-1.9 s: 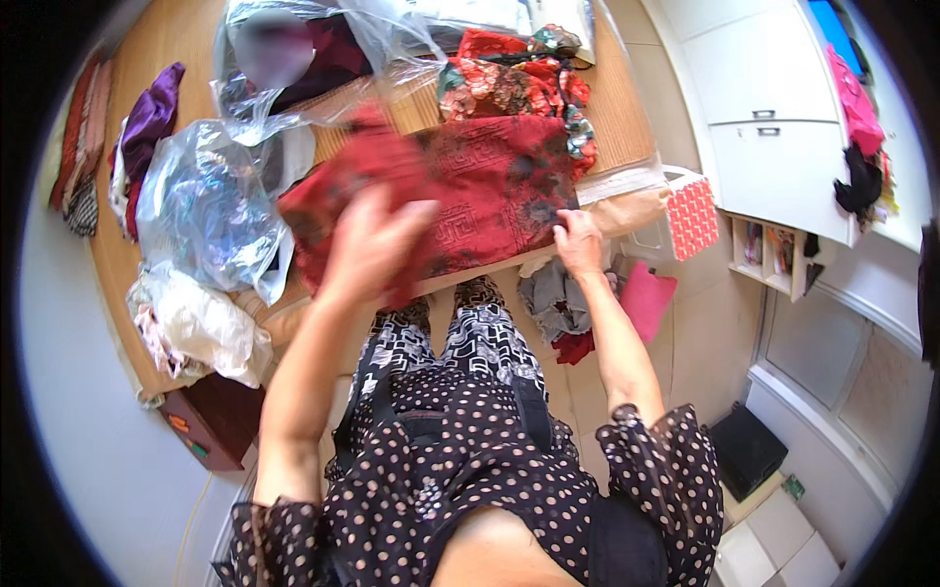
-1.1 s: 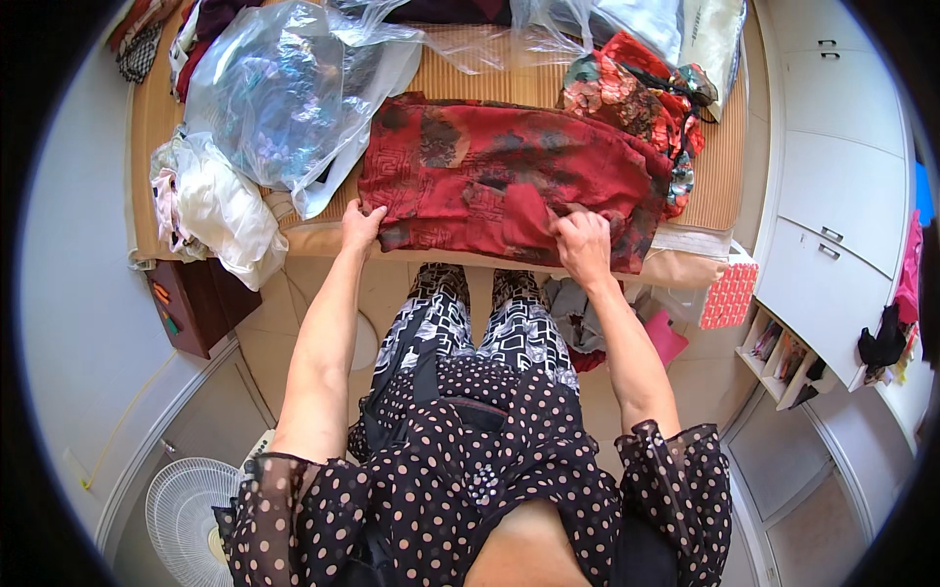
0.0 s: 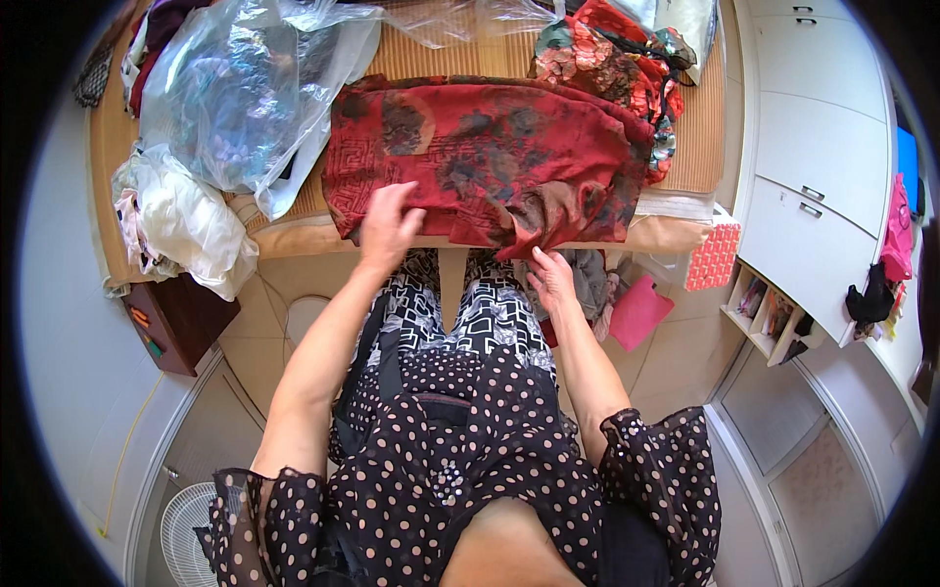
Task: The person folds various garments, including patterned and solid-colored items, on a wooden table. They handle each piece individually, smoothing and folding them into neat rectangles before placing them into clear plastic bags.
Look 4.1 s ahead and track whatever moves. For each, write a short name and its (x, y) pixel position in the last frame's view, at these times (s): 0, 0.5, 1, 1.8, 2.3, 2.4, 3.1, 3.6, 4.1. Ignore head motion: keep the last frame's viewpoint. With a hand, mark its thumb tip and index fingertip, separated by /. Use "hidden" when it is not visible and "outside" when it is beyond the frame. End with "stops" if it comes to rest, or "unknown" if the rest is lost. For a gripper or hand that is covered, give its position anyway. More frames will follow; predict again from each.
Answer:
dark red patterned garment: (488, 161) (481, 161) (478, 158) (517, 162) (597, 176) (588, 172) (492, 151) (371, 146) (237, 128)
clear plastic zip bag: (253, 95) (253, 95) (253, 95) (253, 95) (253, 95) (253, 95) (253, 95) (228, 106) (177, 120)
left hand: (416, 211)/(412, 182) (467, 276)/(462, 263) (323, 218)/(302, 212) (407, 188)/(403, 164) (502, 184)/(479, 152) (500, 182)/(475, 157) (461, 193)/(454, 179) (282, 156)/(283, 138) (235, 184)/(226, 168)
right hand: (537, 249)/(540, 249) (602, 178)/(580, 162) (525, 240)/(531, 228) (567, 219)/(569, 212) (644, 217)/(651, 212) (639, 214)/(650, 207) (454, 151)/(457, 148) (436, 126)/(412, 130) (273, 115)/(270, 110)

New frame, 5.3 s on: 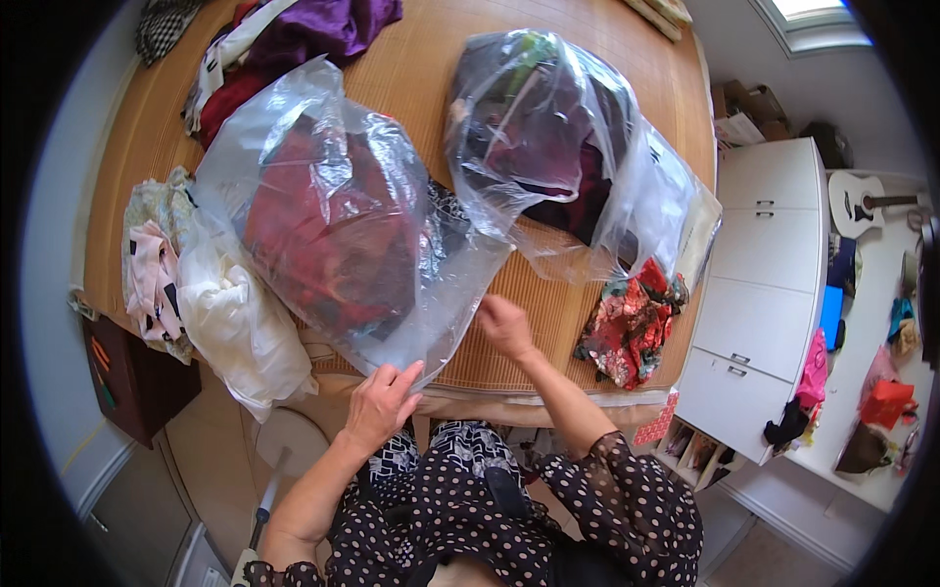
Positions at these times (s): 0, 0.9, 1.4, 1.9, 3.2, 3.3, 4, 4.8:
clear plastic bag with handles: (546, 144) (576, 129) (572, 126) (579, 130) (565, 239) stops
purple, black and white clothes bundle: (551, 161) (551, 161) (551, 161) (551, 161) (550, 255) (548, 263) (535, 347) (540, 349)
left hand: (414, 399)/(419, 367) (504, 114)/(486, 81) (515, 118)/(511, 111) (542, 153)/(544, 141) (488, 305)/(497, 308) (474, 306)/(491, 313) (486, 356)/(470, 336) (483, 410)/(485, 400)
right hand: (479, 311)/(478, 300) (672, 133)/(689, 104) (622, 103)/(624, 88) (631, 80)/(618, 78) (579, 299)/(586, 280) (578, 313)/(579, 294) (593, 386)/(602, 379) (572, 428)/(576, 423)

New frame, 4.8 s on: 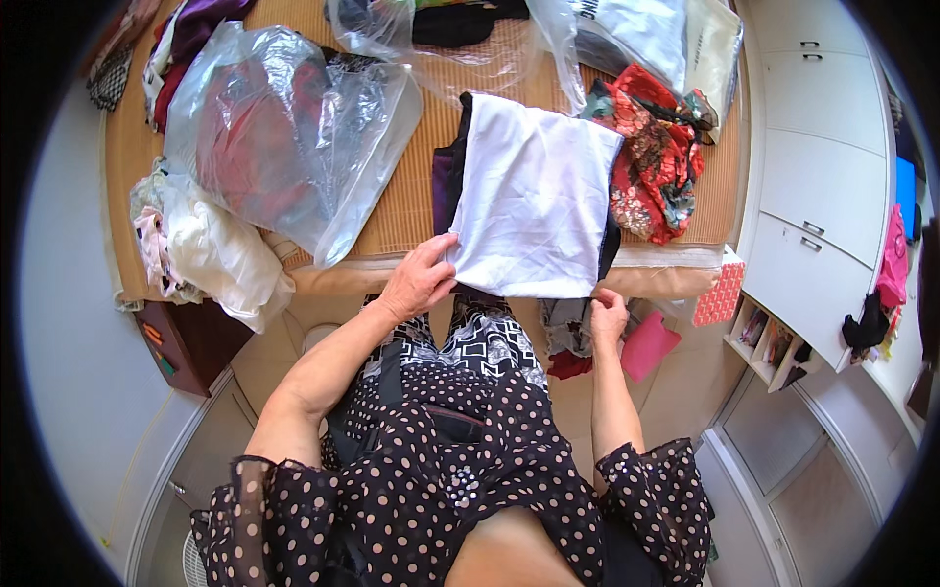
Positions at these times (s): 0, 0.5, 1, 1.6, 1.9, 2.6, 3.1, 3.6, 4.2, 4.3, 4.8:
purple, black and white clothes bundle: (529, 198) (525, 189) (521, 191) (526, 196) (523, 195) (556, 213) (539, 215) (513, 203) stops
left hand: (449, 276)/(447, 262) (513, 279)/(528, 251) (424, 258)/(424, 245) (430, 227)/(431, 221) (472, 189)/(446, 169) (511, 255)/(519, 235) (471, 170)/(488, 172) (388, 131)/(451, 134) (398, 131)/(430, 132) (399, 131)/(434, 136) (446, 163)/(446, 146)
right hand: (596, 297)/(602, 290) (522, 221)/(533, 201) (563, 206)/(562, 193) (480, 293)/(484, 279) (510, 231)/(515, 217) (547, 223)/(538, 211) (524, 215)/(531, 200) (468, 220)/(480, 203) (464, 225)/(475, 207) (441, 236)/(454, 207) (505, 222)/(496, 215)

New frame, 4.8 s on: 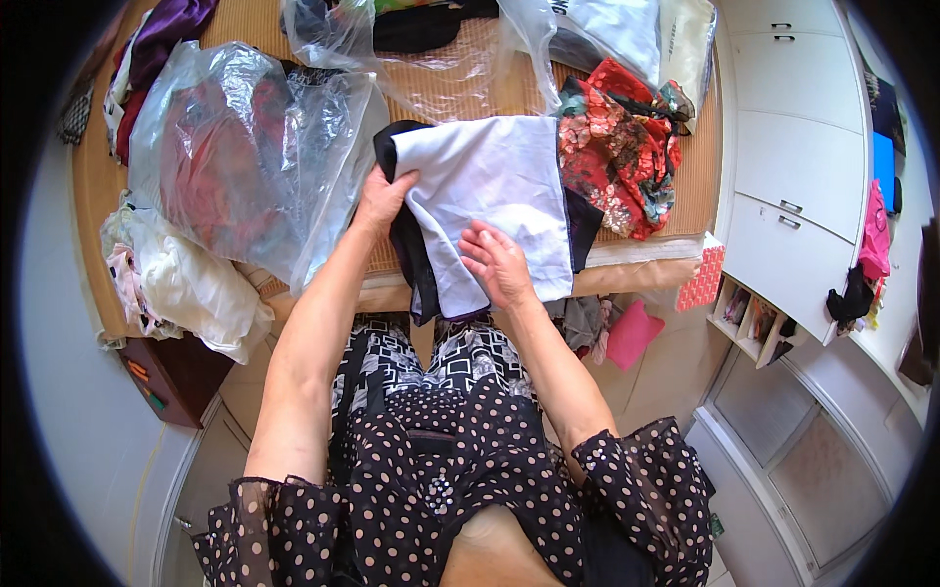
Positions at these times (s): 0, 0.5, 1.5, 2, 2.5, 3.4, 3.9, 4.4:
clear plastic zip bag: (253, 161) (253, 161) (245, 162) (209, 175) (175, 177) (168, 184) (229, 169) (239, 153)
purple, black and white clothes bundle: (485, 213) (483, 218) (420, 210) (308, 177) (227, 167) (230, 158) (221, 157) (221, 157)
left hand: (418, 174)/(416, 156) (419, 201)/(425, 178) (288, 199)/(290, 185) (308, 252)/(307, 223) (259, 275)/(241, 234) (223, 277)/(195, 239) (311, 259)/(298, 221) (374, 238)/(367, 201)
right hand: (483, 232)/(473, 223) (469, 243)/(451, 234) (399, 236)/(395, 203) (263, 208)/(269, 178) (162, 201)/(172, 179) (183, 224)/(170, 216) (286, 178)/(261, 156) (539, 179)/(541, 163)

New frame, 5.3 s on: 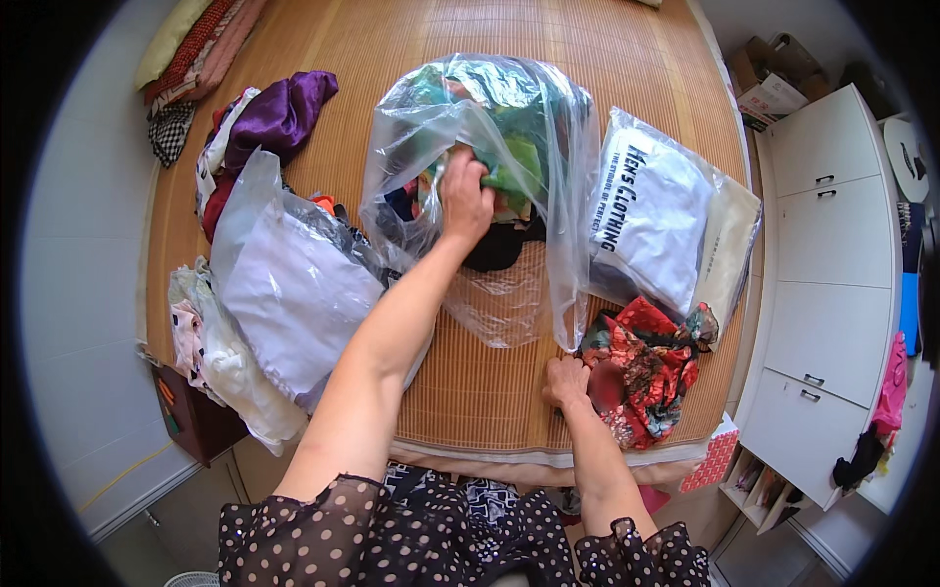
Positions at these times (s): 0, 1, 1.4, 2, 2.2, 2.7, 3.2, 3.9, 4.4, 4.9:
green floral garment with teal lining: (499, 154) (493, 362) (496, 362) (487, 368) (494, 374) (506, 396) (486, 411) (500, 396) (511, 400) (501, 402)
left hand: (487, 191)/(483, 171) (511, 356)/(513, 349) (465, 360)/(453, 326) (463, 404)/(471, 398) (478, 419)/(484, 412) (484, 383)/(468, 368) (409, 391)/(405, 383) (400, 396)/(410, 383) (452, 403)/(430, 383) (531, 483)/(537, 477)
right hand: (553, 386)/(556, 371) (557, 381)/(559, 368) (558, 382)/(560, 368) (544, 396)/(561, 381) (521, 443)/(534, 425) (542, 461)/(550, 446) (554, 451)/(556, 439) (589, 485)/(588, 475) (559, 472)/(566, 468) (597, 447)/(599, 447)

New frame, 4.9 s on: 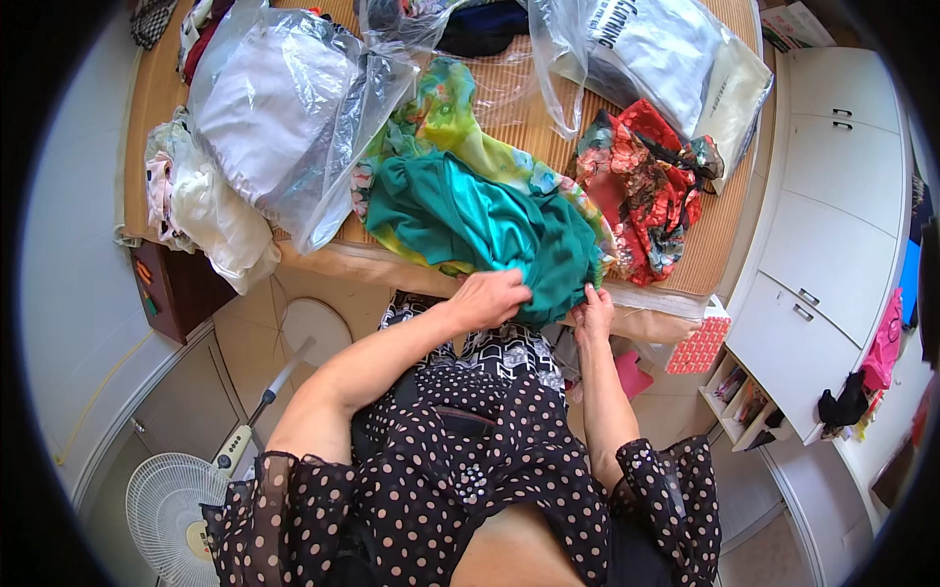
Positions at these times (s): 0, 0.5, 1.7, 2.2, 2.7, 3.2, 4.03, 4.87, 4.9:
green floral garment with teal lining: (482, 205) (486, 208) (507, 179) (474, 201) (468, 194) (522, 236) (502, 206) (463, 198) (465, 199)
left hand: (512, 302)/(520, 294) (499, 238)/(503, 204) (380, 108)/(393, 105) (346, 185)/(352, 159) (376, 212)/(384, 184) (641, 406)/(666, 390) (388, 209)/(381, 194) (372, 207)/(364, 205) (373, 205)/(365, 205)
right hand: (587, 282)/(589, 283) (614, 284)/(620, 283) (705, 132)/(704, 114) (453, 306)/(443, 283) (563, 268)/(561, 264) (635, 366)/(621, 349) (616, 327)/(625, 317) (519, 268)/(533, 247) (530, 273)/(543, 256)

